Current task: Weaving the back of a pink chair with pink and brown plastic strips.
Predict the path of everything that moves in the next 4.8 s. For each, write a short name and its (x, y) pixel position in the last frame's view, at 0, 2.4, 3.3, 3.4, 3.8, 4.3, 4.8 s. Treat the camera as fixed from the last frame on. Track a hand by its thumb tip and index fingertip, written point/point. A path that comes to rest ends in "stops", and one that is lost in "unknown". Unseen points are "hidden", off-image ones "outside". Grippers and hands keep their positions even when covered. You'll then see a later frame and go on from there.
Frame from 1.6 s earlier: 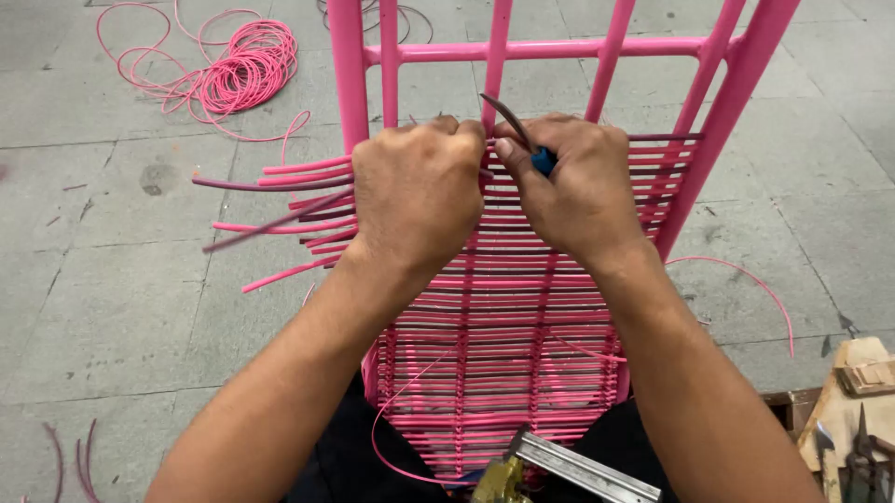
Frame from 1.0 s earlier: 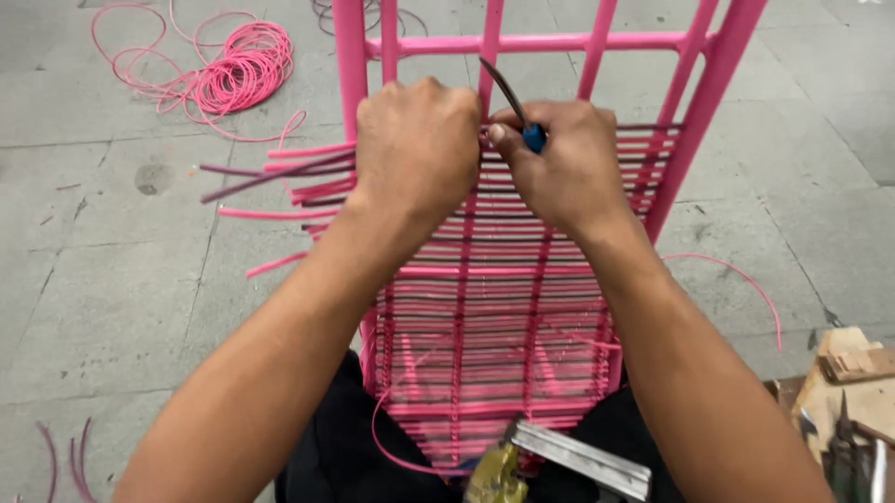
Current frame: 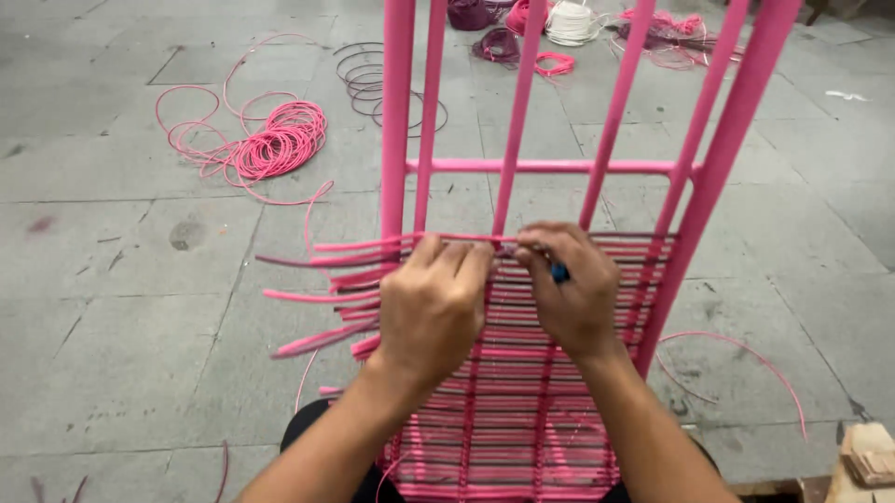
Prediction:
long brown plastic strip: (501, 250) hidden (472, 301) stops
short brown strip offcut: hidden hidden outside outside outside (406, 499) (319, 450)
thin pink binding cord: (381, 502) (381, 502) (381, 502) (334, 461) (424, 432) outside (360, 495)
right hand: (519, 245)/(525, 237) (521, 493)/(507, 475) outside outside/(424, 484) outside/(458, 471) outside/(527, 493) outside/(669, 497)

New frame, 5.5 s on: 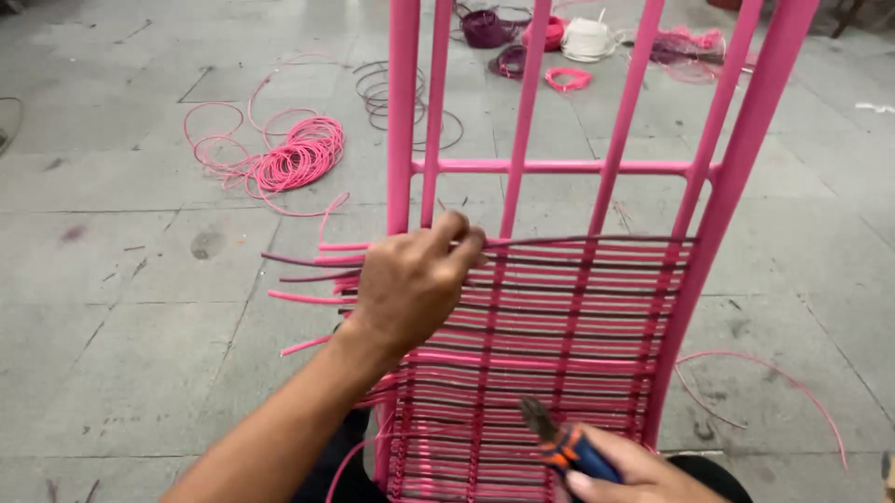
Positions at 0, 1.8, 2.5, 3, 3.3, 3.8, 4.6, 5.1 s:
blue and orange cutting pliers: (566, 450) hidden hidden hidden hidden hidden outside outside
long brown plastic strip: (492, 243) (490, 233) (486, 219) (479, 219) (478, 221) (476, 225) (411, 236) (411, 236)
short brown strip offcut: hidden hidden hidden (476, 259) (469, 258) (462, 252) (383, 425) outside
left hand: (476, 255)/(471, 236) (478, 244)/(470, 242) (470, 232)/(454, 231) (466, 236)/(459, 236) (461, 240)/(462, 229) (457, 239)/(468, 226) (408, 394)/(408, 389) (314, 490)/(312, 481)
right hand: (576, 465)/(562, 445) (523, 456)/(504, 410) (501, 224)/(501, 220) (501, 229)/(496, 221) (499, 230)/(494, 224) (501, 228)/(494, 220) outside/(468, 493) outside

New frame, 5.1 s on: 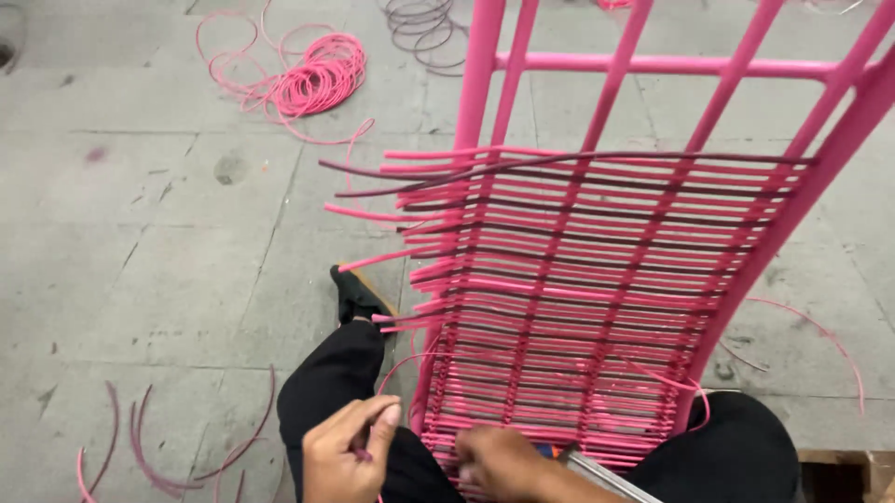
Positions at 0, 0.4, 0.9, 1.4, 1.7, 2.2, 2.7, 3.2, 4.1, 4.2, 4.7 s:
blue and orange cutting pliers: (548, 453) (562, 356) (550, 217) (561, 340) (615, 282) (654, 203) (731, 218) (686, 185) (595, 87) (580, 86) (593, 83)
long brown plastic strip: (559, 158) (559, 158) (566, 138) (583, 135) (585, 131) (588, 136) (592, 151) (641, 147) (553, 110) (544, 109) (538, 114)
short brown strip offcut: (362, 453) (390, 338) (433, 253) (473, 175) (476, 177) (478, 183) (490, 222) (537, 221) (494, 146) (489, 148) (495, 119)
left hand: (394, 408)/(391, 400) (423, 285)/(419, 269) (494, 147)/(475, 147) (499, 138)/(470, 130) (502, 138)/(496, 124) (482, 158)/(514, 127) (476, 205)/(519, 162) (553, 191)/(553, 176) (523, 114)/(498, 116) (516, 114)/(495, 116) (515, 113)/(489, 116)
right hand: (467, 478)/(464, 458) (516, 361)/(516, 324) (496, 243)/(533, 149) (516, 371)/(508, 341) (568, 306)/(538, 292) (612, 257)/(555, 225) (649, 249)/(678, 205) (626, 223)/(691, 170) (569, 118)/(582, 84) (550, 126)/(576, 89) (542, 114)/(583, 101)

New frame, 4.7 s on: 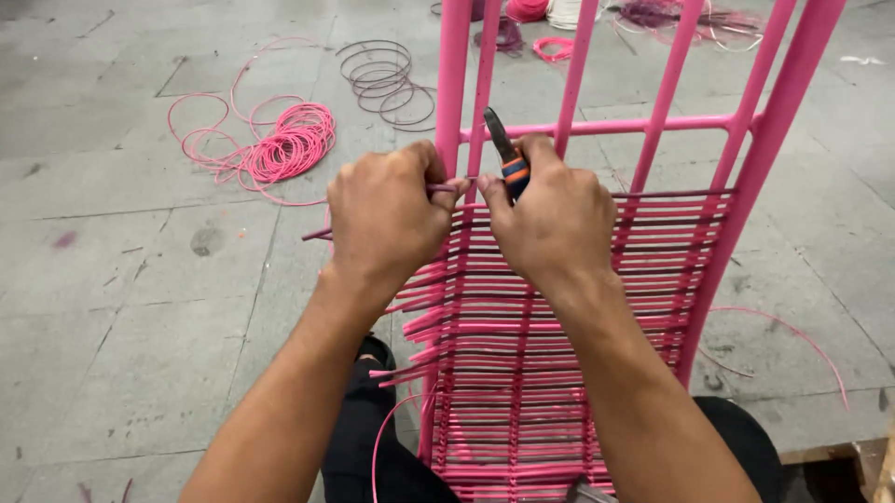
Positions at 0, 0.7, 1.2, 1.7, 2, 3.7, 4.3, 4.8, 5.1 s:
blue and orange cutting pliers: (510, 161) (543, 195) (549, 284) (520, 268) (471, 463) outside stops
yellow pneumatic staple gun: (590, 493) (590, 493) (590, 493) (590, 493) hidden hidden hidden (572, 469) (573, 469)
long brown plastic strip: (475, 182) (492, 192) (527, 215) (525, 213) (543, 200) (522, 204) (526, 210) (511, 200) (504, 197)
short brown strip offcut: (441, 187) (431, 203) (434, 239) (442, 242) hidden hidden hidden hidden hidden
left hand: (458, 180)/(435, 185) (462, 201)/(446, 195) (471, 247)/(483, 237) (472, 249)/(485, 243) (433, 192)/(434, 173) (479, 207)/(499, 198) (475, 212)/(511, 201) (452, 204)/(495, 189) (449, 205)/(486, 189)
right hand: (483, 177)/(519, 161) (504, 204)/(523, 182) (529, 287)/(548, 243) (476, 276)/(492, 257) (455, 470)/(464, 446) unknown

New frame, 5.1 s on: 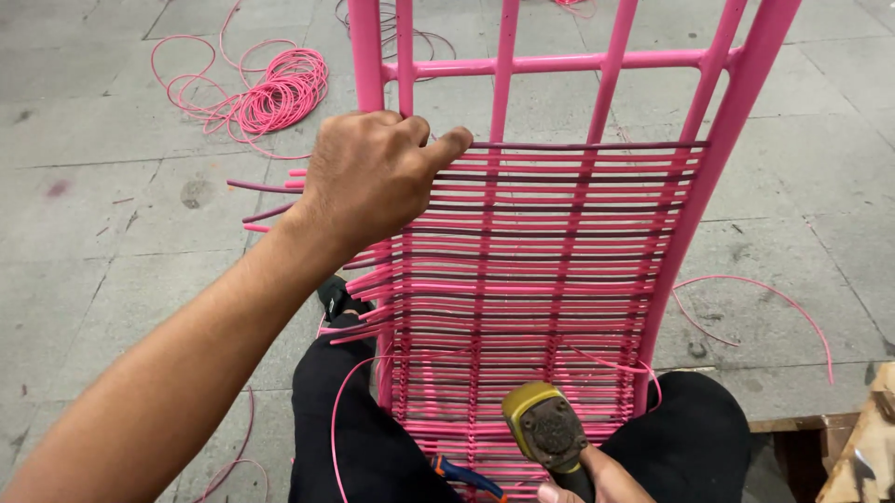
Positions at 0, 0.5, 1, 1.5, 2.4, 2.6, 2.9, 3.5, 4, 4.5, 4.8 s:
yellow pneumatic staple gun: (547, 429) (525, 419) (525, 373) (536, 335) (567, 278) (570, 279) (567, 314) (559, 320) (546, 315) (584, 292) (603, 275)
long brown plastic strip: (480, 145) (483, 143) (476, 155) (485, 145) (472, 152) (469, 155) (471, 157) (476, 150) (478, 148) (476, 157) (467, 165)
left hand: (419, 152)/(460, 136) (423, 148)/(458, 133) (421, 165)/(455, 144) (427, 159)/(463, 133) (428, 166)/(449, 142) (429, 169)/(447, 146) (430, 172)/(451, 147) (425, 170)/(453, 142) (429, 164)/(458, 139) (433, 172)/(454, 149) (433, 179)/(435, 172)
right hand: (543, 489)/(541, 445) (525, 468)/(516, 417) (496, 432)/(499, 371) (491, 378)/(501, 371) (494, 319)/(499, 344) (493, 322)/(498, 345) (496, 349)/(502, 363) (510, 376)/(506, 355) (499, 369)/(504, 344) (509, 336)/(512, 349) (510, 324)/(516, 287)

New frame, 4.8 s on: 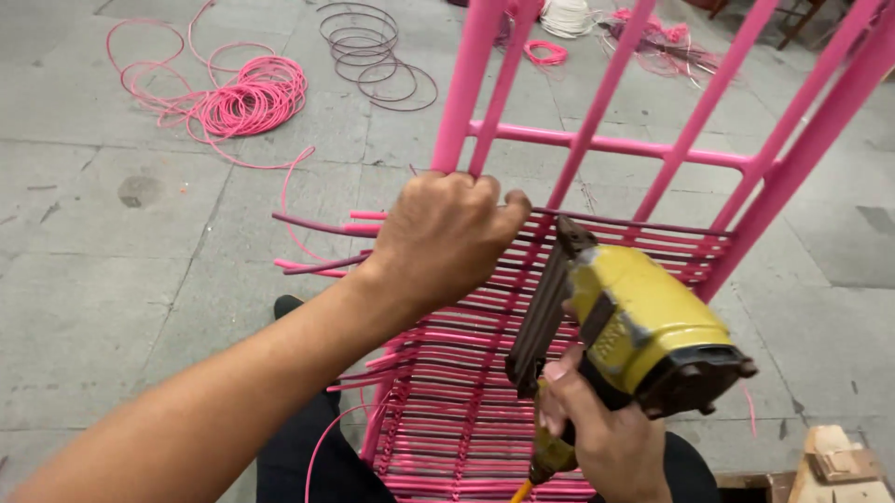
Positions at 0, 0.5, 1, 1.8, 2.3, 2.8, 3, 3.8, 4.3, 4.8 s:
yellow pneumatic staple gun: (636, 328) (642, 321) (640, 318) (627, 309) (597, 407) (540, 439) (540, 447) (546, 456) (551, 459) (543, 461)
long brown plastic strip: (534, 210) (529, 210) (529, 210) (526, 206) (539, 193) (571, 191) (570, 193) (568, 185) (572, 183) (562, 186)
left hand: (497, 217)/(498, 210) (490, 214)/(484, 213) (493, 213)/(483, 214) (488, 209)/(482, 208) (492, 198)/(513, 184) (522, 191)/(490, 182) (521, 184)/(484, 182) (516, 176)/(487, 168) stops
right hand: (554, 371)/(559, 333) (556, 366)/(569, 306) (553, 366)/(564, 306) (545, 354)/(550, 305) (567, 463)/(578, 429) (557, 459)/(534, 453) (562, 446)/(537, 459) outside/(537, 454) outside/(541, 453) outside/(535, 470)

